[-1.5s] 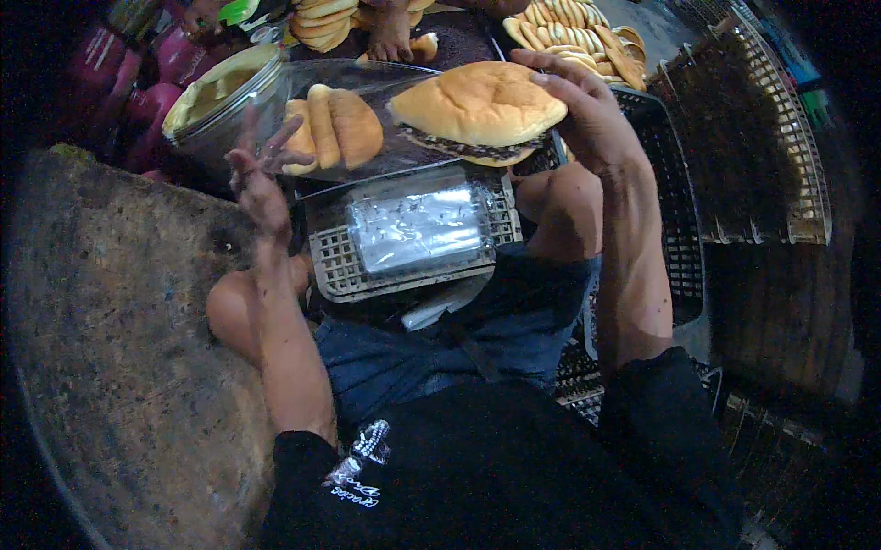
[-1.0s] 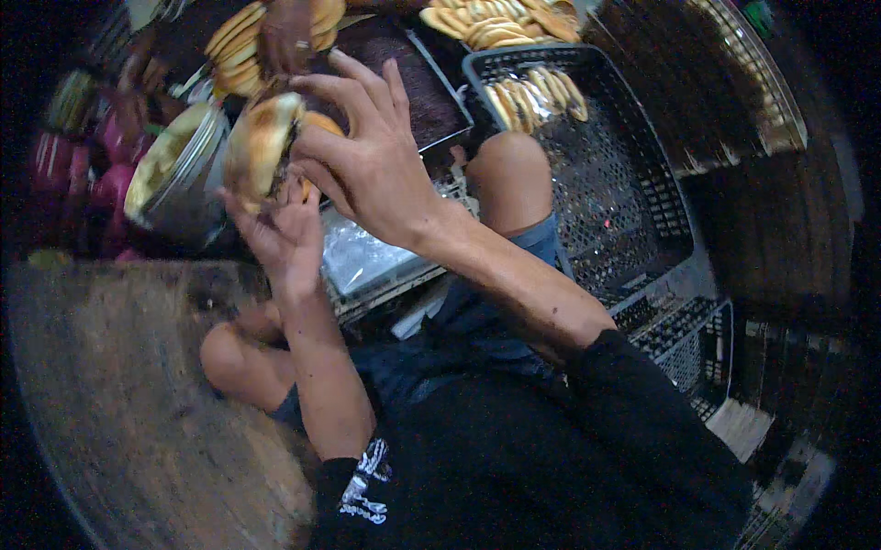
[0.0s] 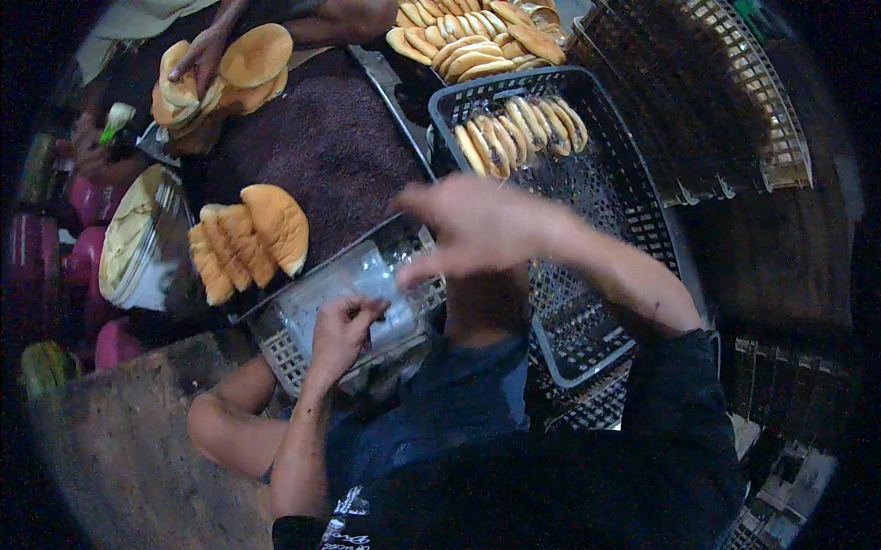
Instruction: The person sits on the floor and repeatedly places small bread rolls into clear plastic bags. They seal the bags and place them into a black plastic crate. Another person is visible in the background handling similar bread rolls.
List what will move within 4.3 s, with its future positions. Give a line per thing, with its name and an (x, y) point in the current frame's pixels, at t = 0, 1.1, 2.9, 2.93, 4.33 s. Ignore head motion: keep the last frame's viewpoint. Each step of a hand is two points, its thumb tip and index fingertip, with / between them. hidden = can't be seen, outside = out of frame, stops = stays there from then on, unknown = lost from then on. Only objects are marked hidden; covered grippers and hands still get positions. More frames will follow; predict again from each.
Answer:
filled bread roll: (279, 227) (287, 206) hidden hidden hidden
filled bread roll: hidden hidden (280, 232) (280, 232) (320, 235)
clear plastic bag: (344, 296) (206, 254) hidden hidden hidden
clear plastic bag: hidden hidden (348, 310) (352, 320) (240, 261)
left hand: (381, 307)/(375, 323) (182, 317)/(203, 292) (373, 305)/(367, 324) (369, 309)/(364, 326) (175, 321)/(207, 286)
right hand: (418, 237)/(427, 199) (305, 234)/(305, 202) (374, 251)/(381, 211) (367, 291)/(371, 260) (401, 170)/(401, 125)

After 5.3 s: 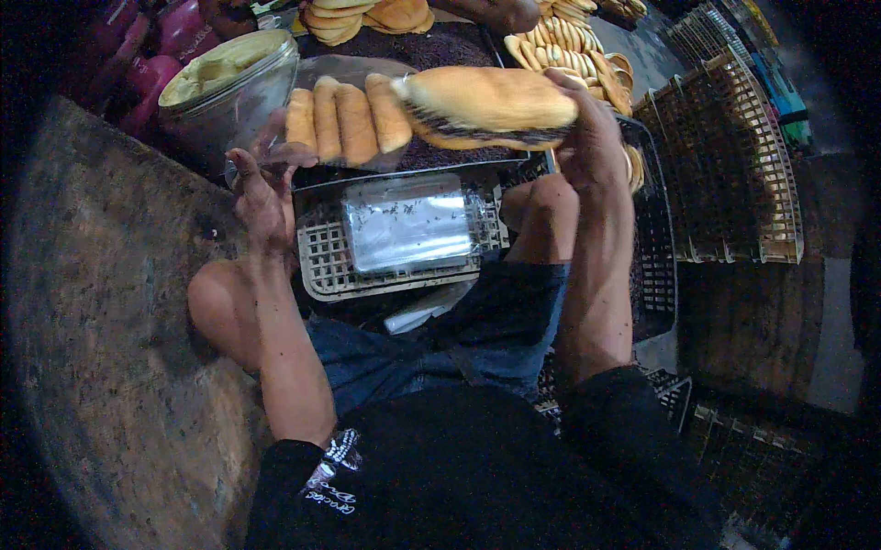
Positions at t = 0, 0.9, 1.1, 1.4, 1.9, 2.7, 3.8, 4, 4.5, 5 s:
filled bread roll: (487, 107) (506, 114) (469, 120) (417, 90) (649, 137) hidden hidden hidden hidden hidden
clear plastic bag: (351, 113) (407, 120) (450, 120) (390, 95) (621, 136) hidden hidden hidden hidden hidden
clear plastic bag: hidden hidden hidden hidden hidden (407, 219) (378, 203) (393, 186) (436, 140) (454, 171)
left hand: (225, 150)/(275, 121) (276, 140)/(314, 140) (357, 134)/(380, 119) (341, 120)/(357, 105) (594, 109)/(586, 114) (432, 240)/(411, 259) (312, 234)/(311, 230) (382, 223)/(365, 195) (390, 136)/(376, 126) (405, 147)/(421, 147)
right hand: (562, 86)/(545, 75) (599, 94)/(583, 75) (535, 124)/(537, 104) (471, 143)/(494, 113) (651, 163)/(680, 133) (485, 183)/(496, 155) (456, 191)/(464, 166) (441, 222)/(445, 189) (475, 181)/(480, 173) (523, 193)/(511, 191)

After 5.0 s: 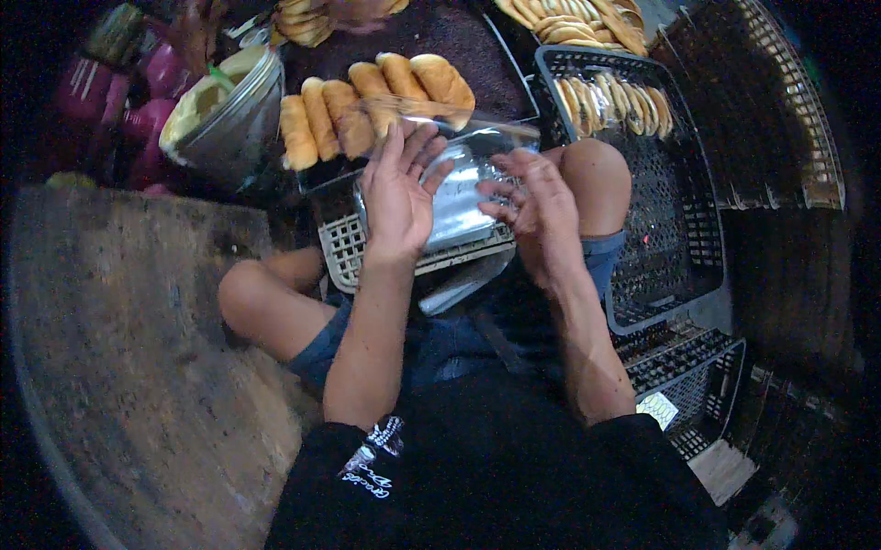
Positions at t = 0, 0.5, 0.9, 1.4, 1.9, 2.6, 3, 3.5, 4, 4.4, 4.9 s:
filled bread roll: (445, 87) (438, 87) (486, 49) (553, 96) (492, 85) (608, 133) (596, 141) hidden hidden hidden hidden
clear plastic bag: (447, 144) (349, 100) (345, 102) (356, 104) (461, 83) (604, 138) (594, 146) hidden hidden hidden hidden
stack of clear plastic bags: (447, 199) (447, 199) (447, 199) (447, 199) (447, 199) (447, 199) (447, 199) (447, 199) (422, 200) (419, 198) (256, 41)
large clear plastic wrapper: hidden hidden hidden hidden hidden hidden hidden (432, 200) (428, 196) (426, 196) (256, 41)
left hand: (388, 132)/(408, 128) (270, 114)/(292, 119) (255, 133)/(283, 126) (263, 134)/(287, 124) (396, 108)/(406, 82) (489, 52)/(480, 57) (382, 195)/(387, 198) (442, 243)/(408, 193) (404, 206)/(352, 212) (382, 191)/(379, 201) (287, 86)/(253, 92)
right hand: (521, 155)/(511, 155) (453, 125)/(469, 80) (531, 45)/(539, 32) (603, 57)/(592, 40) (561, 96)/(561, 75) (614, 126)/(629, 112) (594, 153)/(608, 143) (599, 113)/(613, 109) (472, 183)/(518, 170) (465, 172)/(488, 167) (287, 103)/(296, 25)

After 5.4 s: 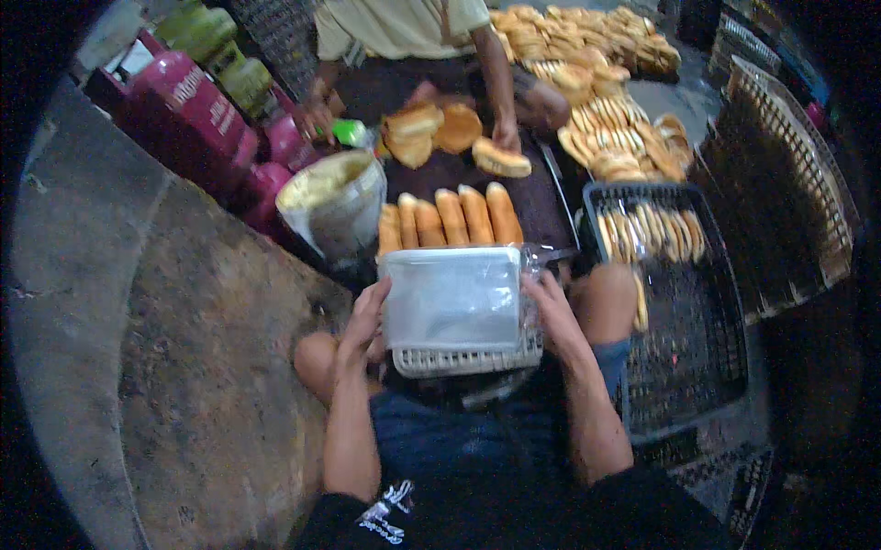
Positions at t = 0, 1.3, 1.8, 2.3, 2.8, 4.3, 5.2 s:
stack of clear plastic bags: (452, 298) (473, 319) (426, 243) (424, 276) (395, 281) (382, 236) (418, 287)
large clear plastic wrapper: (465, 294) (479, 318) (441, 249) (434, 276) (349, 223) (310, 224) (366, 260)
left hand: (403, 289)/(404, 287) (444, 311)/(427, 315) (364, 228)/(361, 221) (350, 246)/(349, 269) (296, 221)/(308, 245) (259, 223)/(286, 216) (260, 238)/(300, 238)
right hand: (527, 282)/(521, 277) (517, 305)/(529, 301) (533, 260)/(503, 240) (495, 266)/(465, 253) (494, 267)/(449, 258) (484, 225)/(447, 215) (483, 276)/(453, 269)

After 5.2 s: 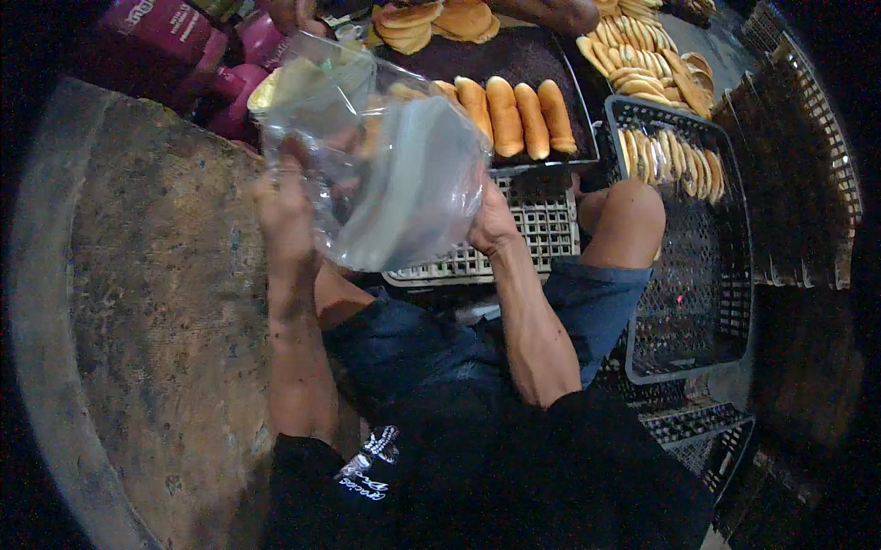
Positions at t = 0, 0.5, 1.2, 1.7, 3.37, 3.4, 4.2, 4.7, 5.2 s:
clear plastic bag: hidden hidden hidden hidden hidden hidden (483, 223) (482, 147) (465, 149)
stack of clear plastic bags: (413, 186) (345, 255) (479, 218) (485, 228) stops
large clear plastic wrapper: (351, 151) (191, 188) (249, 158) (368, 424) hidden hidden hidden hidden hidden
left hand: (209, 136)/(263, 130) (142, 194)/(186, 170) (153, 230)/(172, 200) (284, 427)/(296, 419) (589, 188)/(577, 199) (587, 185)/(576, 194) (568, 217)/(570, 208) (434, 131)/(451, 137) (406, 141)/(427, 141)
right hand: (491, 175)/(456, 166) (404, 202)/(384, 199) (520, 197)/(523, 184) (525, 137)/(540, 113) (637, 174)/(644, 155) (636, 176)/(643, 156) (653, 174)/(664, 150) (511, 168)/(509, 177) (518, 189)/(516, 188)

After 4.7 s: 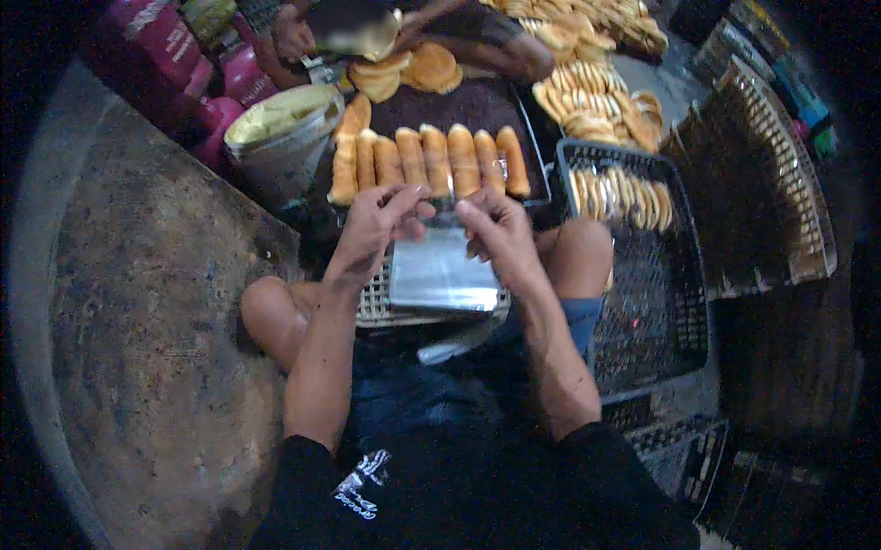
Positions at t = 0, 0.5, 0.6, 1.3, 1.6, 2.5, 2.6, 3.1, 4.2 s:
filled bread roll: (512, 161) (512, 161) (512, 161) (510, 129) (511, 165) (618, 240) (618, 247) hidden hidden
filled bread roll: (489, 162) (489, 162) (489, 162) (489, 162) (489, 162) (489, 162) (489, 162) (489, 162) (504, 173)
clear plastic bag: (443, 190) (428, 192) (438, 194) (406, 143) (457, 159) (618, 240) (618, 247) hidden hidden
clear plastic bag: hidden hidden hidden hidden hidden hidden (444, 273) (452, 263) (438, 172)
left hand: (400, 175)/(415, 182) (374, 184)/(393, 186) (387, 172)/(394, 177) (324, 115)/(346, 120) (354, 127)/(373, 129) (471, 289)/(441, 284) (469, 294)/(443, 295) (443, 249)/(461, 274) (353, 157)/(376, 142)
right hand: (470, 210)/(467, 218) (475, 229)/(473, 229) (494, 210)/(490, 219) (545, 145)/(557, 139) (572, 150)/(577, 137) (613, 224)/(630, 219) (610, 198)/(630, 194) (484, 245)/(486, 246) (562, 166)/(548, 167)

